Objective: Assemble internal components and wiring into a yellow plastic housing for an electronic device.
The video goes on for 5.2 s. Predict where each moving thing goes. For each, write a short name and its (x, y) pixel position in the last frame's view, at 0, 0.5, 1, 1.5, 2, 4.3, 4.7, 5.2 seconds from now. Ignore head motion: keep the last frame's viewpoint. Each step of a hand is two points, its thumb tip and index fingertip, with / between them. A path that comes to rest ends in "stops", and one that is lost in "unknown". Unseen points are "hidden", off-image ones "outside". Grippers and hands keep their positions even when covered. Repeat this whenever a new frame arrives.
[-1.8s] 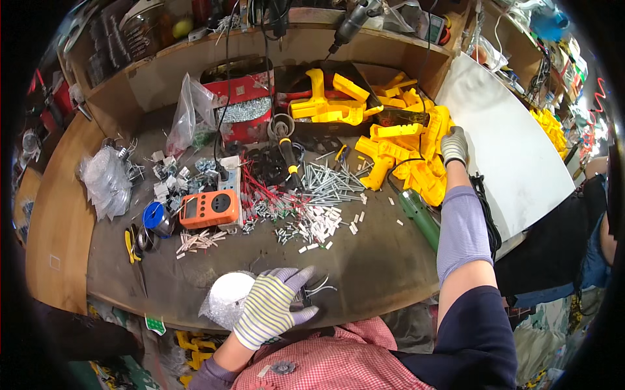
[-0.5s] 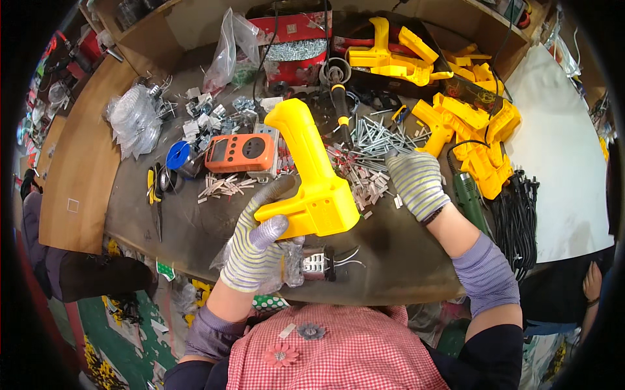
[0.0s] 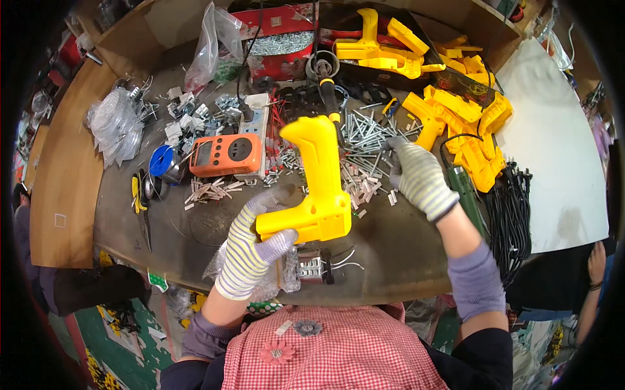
yellow plastic housing half: (322, 200) (331, 212) (339, 200) (326, 198) (330, 204) (371, 219) (373, 264) (357, 258)
bubble-wrapped metal heating head: (273, 268) (273, 268) (273, 268) (273, 268) (273, 268) (273, 268) (273, 268) (243, 260)
left hand: (295, 235)/(284, 191) (307, 247)/(295, 203) (312, 242)/(307, 201) (304, 234)/(286, 200) (303, 239)/(294, 200) (333, 247)/(323, 163) (336, 289)/(329, 208) (329, 289)/(328, 221)
right hand: (395, 170)/(391, 154) (360, 208)/(365, 192) (340, 218)/(345, 200) unknown

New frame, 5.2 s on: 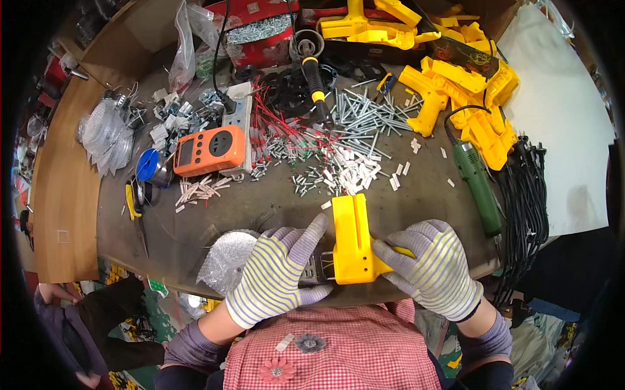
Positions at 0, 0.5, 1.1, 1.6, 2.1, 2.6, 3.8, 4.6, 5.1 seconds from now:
yellow plastic housing half: (358, 253) (345, 250) (352, 253) (352, 254) (348, 253) stops
green electric screwdriver: (478, 189) (478, 189) (499, 210) (458, 225) (451, 221) (446, 212) (460, 248) (455, 253) (453, 256)
left hand: (329, 288)/(323, 214) (327, 287)/(344, 205) (330, 284)/(343, 203) (330, 282)/(345, 203) (320, 291)/(310, 235) (323, 289)/(313, 241) (321, 284)/(305, 240) (325, 284)/(313, 242) (325, 282)/(311, 242)
right hand: (392, 272)/(381, 248) (388, 264)/(383, 235) (523, 205)/(501, 174) (505, 209)/(481, 197) (499, 200)/(476, 186) (473, 184)/(464, 175) (506, 232)/(489, 215) (505, 239)/(486, 234) (500, 240)/(482, 225)

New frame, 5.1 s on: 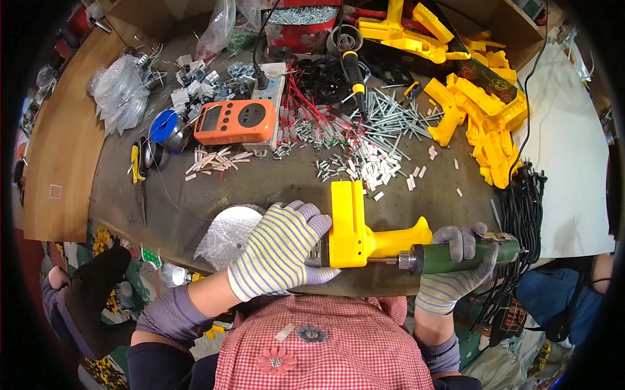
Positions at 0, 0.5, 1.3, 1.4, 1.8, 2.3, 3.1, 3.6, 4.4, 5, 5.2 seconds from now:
yellow plastic housing half: (357, 241) (362, 241) (356, 257) (356, 257) (356, 257) (356, 257) (353, 262) (352, 259) (352, 259) (343, 286) (347, 285)
bubble-wrapped metal heating head: (232, 239) (252, 253) (233, 238) stops
green electric screwdriver: (459, 255) (462, 181) (463, 191) stops
small indicator light with red wire: hidden hidden hidden hidden hidden hidden (378, 269) (393, 266) (417, 260) (386, 287) (388, 279)
small indicator light with red wire: hidden hidden hidden hidden hidden hidden (343, 207) (352, 215) (356, 254) (333, 234) (332, 232)
left hand: (333, 270)/(324, 228) (265, 260)/(280, 218) (296, 176)/(293, 164) (318, 121)/(315, 112) (321, 102)/(324, 98) (322, 80)/(322, 68) (331, 216)/(328, 207) (339, 222)/(332, 212) (367, 266)/(338, 250) (352, 241)/(340, 237) (351, 240)/(339, 235)
right hand: (500, 247)/(486, 231) (457, 200)/(477, 161) (372, 117)/(370, 111) (372, 117)/(370, 113) (383, 126)/(382, 122) (364, 111)/(364, 106) (372, 263)/(372, 254) (363, 235)/(362, 218) (386, 267)/(389, 258) (371, 271)/(369, 263) (372, 269)/(370, 261)

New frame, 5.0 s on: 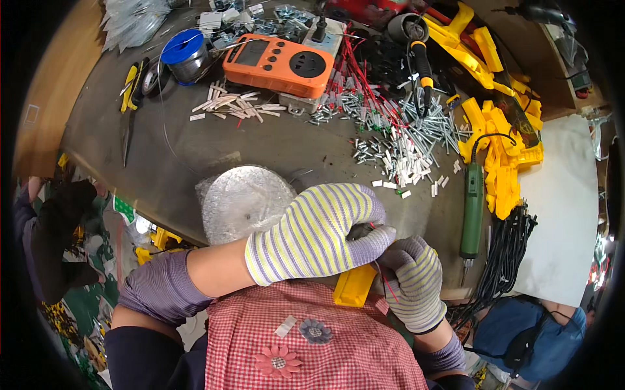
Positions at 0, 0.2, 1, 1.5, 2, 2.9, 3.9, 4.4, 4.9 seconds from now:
yellow plastic housing half: (356, 281) (359, 279) (367, 265) (373, 255) (376, 275) (377, 246) (364, 269) stops
bubble-wrapped metal heating head: (244, 206) (244, 206) (244, 206) (239, 203) (212, 241) (239, 212) stops
small indicator light with red wire: (390, 287) (393, 279) (397, 254) (389, 249) (382, 297) (384, 210) (384, 210) (377, 198) (379, 200)
small indicator light with red wire: (371, 226) (371, 224) (382, 244) (399, 262) (410, 274) (397, 207) stops
left hand: (386, 237)/(371, 229) (385, 236)/(371, 228) (367, 222)/(357, 219) (307, 258)/(320, 209) (330, 268)/(345, 234) (354, 246)/(369, 191) (338, 249)/(341, 235) (348, 230)/(356, 216) (346, 233)/(358, 220)
right hand: (378, 268)/(382, 260) (379, 265)/(383, 258) (373, 248)/(383, 238) (366, 250)/(385, 217) (369, 272)/(378, 237) (406, 248)/(430, 220) (370, 235)/(377, 226) (356, 238)/(368, 228) (352, 247)/(366, 236)

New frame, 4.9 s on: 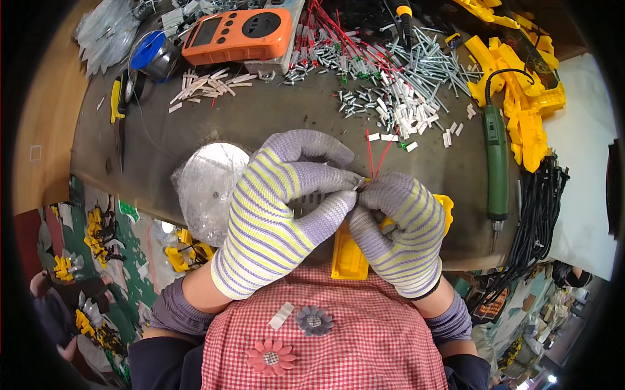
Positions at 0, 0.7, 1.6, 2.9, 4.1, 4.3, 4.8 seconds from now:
small indicator light with red wire: (370, 156) (376, 153) (376, 160) (383, 158) stops
small white insulating sleeve: hidden hidden hidden hidden hidden (407, 152) (424, 183)
left hand: (336, 199)/(348, 182) (344, 198)/(355, 183) (354, 219)/(353, 202) (349, 223)/(351, 207) (342, 205)/(341, 193) stops
right hand: (349, 216)/(363, 201) (352, 218)/(360, 202) (391, 212)/(388, 191) (373, 216)/(393, 216) (410, 140)/(416, 133) (410, 143)/(415, 132) (427, 189)/(431, 176)

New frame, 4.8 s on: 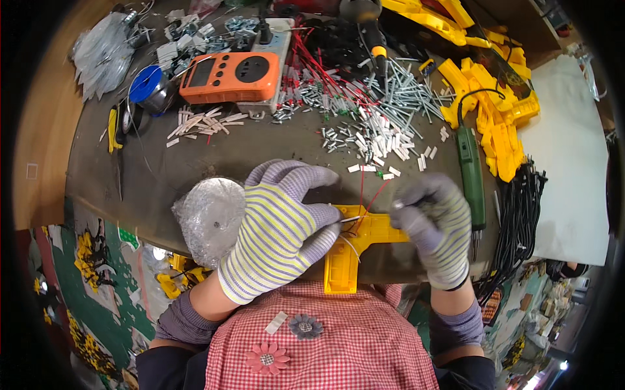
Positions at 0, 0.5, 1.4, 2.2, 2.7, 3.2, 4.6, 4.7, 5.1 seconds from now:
bubble-wrapped metal heating head: (213, 219) (213, 219) (213, 219) (213, 219) (212, 217) (192, 220) stops
black power cord: hidden hidden hidden hidden (559, 182) (436, 136) (451, 132) stops
small white insulating sleeve: (398, 206) (363, 218) hidden hidden hidden hidden hidden hidden hidden
left hand: (328, 228)/(327, 215) (327, 230)/(326, 217) (306, 226)/(317, 213) (317, 243)/(303, 188) (292, 255)/(307, 198) (238, 190)/(238, 164) (318, 218)/(325, 207) (324, 223)/(331, 212) (325, 219)/(331, 210)
right hand: (402, 210)/(404, 199) (372, 221)/(371, 208) (352, 218)/(361, 205) (486, 217)/(497, 199) (569, 208)/(568, 180) (454, 167)/(467, 141) (368, 242)/(367, 229) (367, 244)/(366, 231) (374, 244)/(374, 232)

